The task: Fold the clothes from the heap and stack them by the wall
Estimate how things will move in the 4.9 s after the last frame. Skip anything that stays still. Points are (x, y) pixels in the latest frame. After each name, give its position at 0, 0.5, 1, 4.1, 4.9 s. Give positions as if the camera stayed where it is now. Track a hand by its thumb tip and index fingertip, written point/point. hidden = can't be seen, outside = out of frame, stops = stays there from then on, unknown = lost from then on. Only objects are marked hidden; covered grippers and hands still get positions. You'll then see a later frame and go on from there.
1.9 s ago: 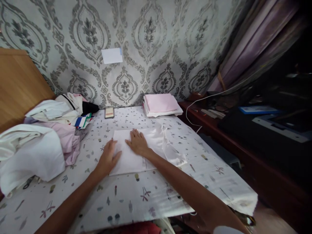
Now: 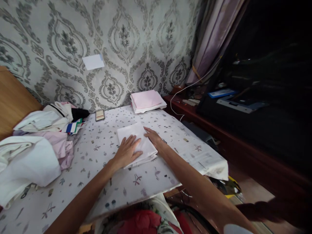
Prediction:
white garment: (136, 143) (136, 144) (137, 146) (146, 99) (149, 99)
left hand: (141, 150)/(140, 139) (139, 145)/(140, 136) (147, 143)/(146, 134) (135, 106)/(132, 103) (130, 131)/(132, 129)
right hand: (144, 135)/(141, 126) (154, 147)/(153, 141) (160, 155)/(154, 151) (151, 97)/(152, 92) (141, 99)/(142, 96)

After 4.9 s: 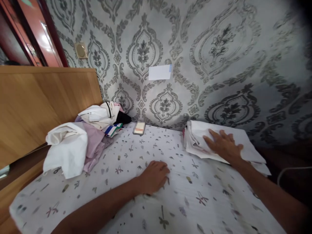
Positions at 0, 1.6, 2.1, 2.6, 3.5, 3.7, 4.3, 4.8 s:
pale pink garment: (93, 143) (93, 143) (93, 143) (94, 144) (86, 146) (84, 147) (79, 146) (75, 145)
light grey garment: (107, 141) (107, 141) (107, 141) (107, 141) (107, 141) (107, 141) (97, 138) (95, 135)
left hand: (165, 177)/(169, 175) (97, 105)/(96, 105) (99, 123)/(100, 122) (96, 147)/(100, 146) (87, 143)/(81, 147) (85, 139)/(79, 145) (75, 134)/(68, 140) (70, 130)/(64, 138)
right hand: (205, 136)/(207, 130) (156, 183)/(152, 178) (155, 183)/(152, 179) (155, 183)/(151, 180) (99, 150)/(100, 151) (99, 143)/(99, 145) (84, 145)/(86, 131) (88, 136)/(89, 136)

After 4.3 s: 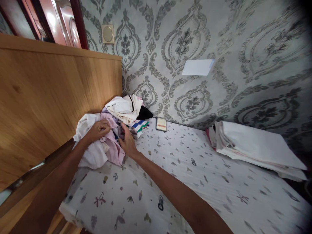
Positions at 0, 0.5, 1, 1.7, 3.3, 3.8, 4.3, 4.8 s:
white short-sleeved T-shirt: hidden hidden hidden hidden (200, 192) (209, 200) (224, 212) (183, 199)
pale pink garment: (112, 140) (109, 139) (108, 139) (106, 138) (117, 131) stops
light grey garment: (121, 132) (117, 128) (115, 127) (120, 130) hidden (127, 111) stops
left hand: (111, 127)/(103, 134) (106, 123)/(99, 131) (105, 123)/(98, 130) (98, 120)/(92, 131) unknown
right hand: (117, 139)/(118, 125) (117, 130)/(117, 130) (117, 124)/(114, 125) (114, 119)/(116, 123) (235, 198)/(228, 193) unknown

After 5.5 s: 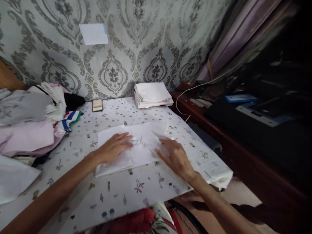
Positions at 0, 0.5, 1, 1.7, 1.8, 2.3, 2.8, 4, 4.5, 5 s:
white short-sleeved T-shirt: (133, 146) (126, 154) (128, 170) (120, 161) (119, 160) (121, 163) (130, 157) (139, 154) (136, 159) (127, 157)
left hand: (119, 145)/(131, 144) (69, 155)/(76, 153) (87, 170)/(98, 159) unknown
right hand: (159, 147)/(159, 141) (182, 173)/(180, 176) (170, 167)/(158, 156) (148, 105)/(147, 101) (156, 114)/(155, 109) (177, 158)/(180, 157) (188, 144)/(190, 145) (208, 200)/(213, 207) (214, 213)/(220, 223) (202, 188)/(203, 201)

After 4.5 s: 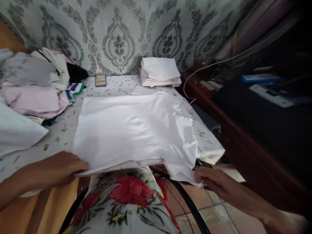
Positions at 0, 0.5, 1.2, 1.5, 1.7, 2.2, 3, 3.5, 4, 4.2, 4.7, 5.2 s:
white short-sleeved T-shirt: (134, 131) (125, 129) (126, 131) (126, 129) (131, 130) (128, 126) (128, 130) (129, 128) (126, 134) stops
right hand: (197, 172)/(200, 180) (191, 156)/(190, 167) (154, 111)/(152, 107) (156, 90)/(155, 90) (149, 89)/(149, 89) (151, 76)/(156, 76) (152, 76)/(154, 79) (171, 107)/(168, 107) (172, 96)/(175, 100) (171, 97)/(172, 98) (170, 94)/(173, 94) (173, 95)/(173, 92)

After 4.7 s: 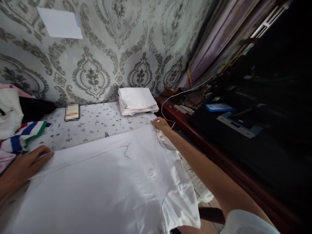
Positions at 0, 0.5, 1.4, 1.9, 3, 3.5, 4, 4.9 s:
white short-sleeved T-shirt: (107, 182) (107, 180) (111, 188) (99, 189) (105, 188) (99, 172) (104, 168) (113, 162)
left hand: (52, 153)/(49, 157) (49, 152)/(46, 155) (57, 168)/(54, 154) (51, 169)/(46, 157) unknown
right hand: (151, 122)/(154, 122) (154, 123)/(154, 120) (140, 139)/(140, 130) (170, 142)/(168, 136) (207, 227)/(197, 233) (179, 159)/(178, 152) (174, 169)/(172, 154) (187, 158)/(182, 153)

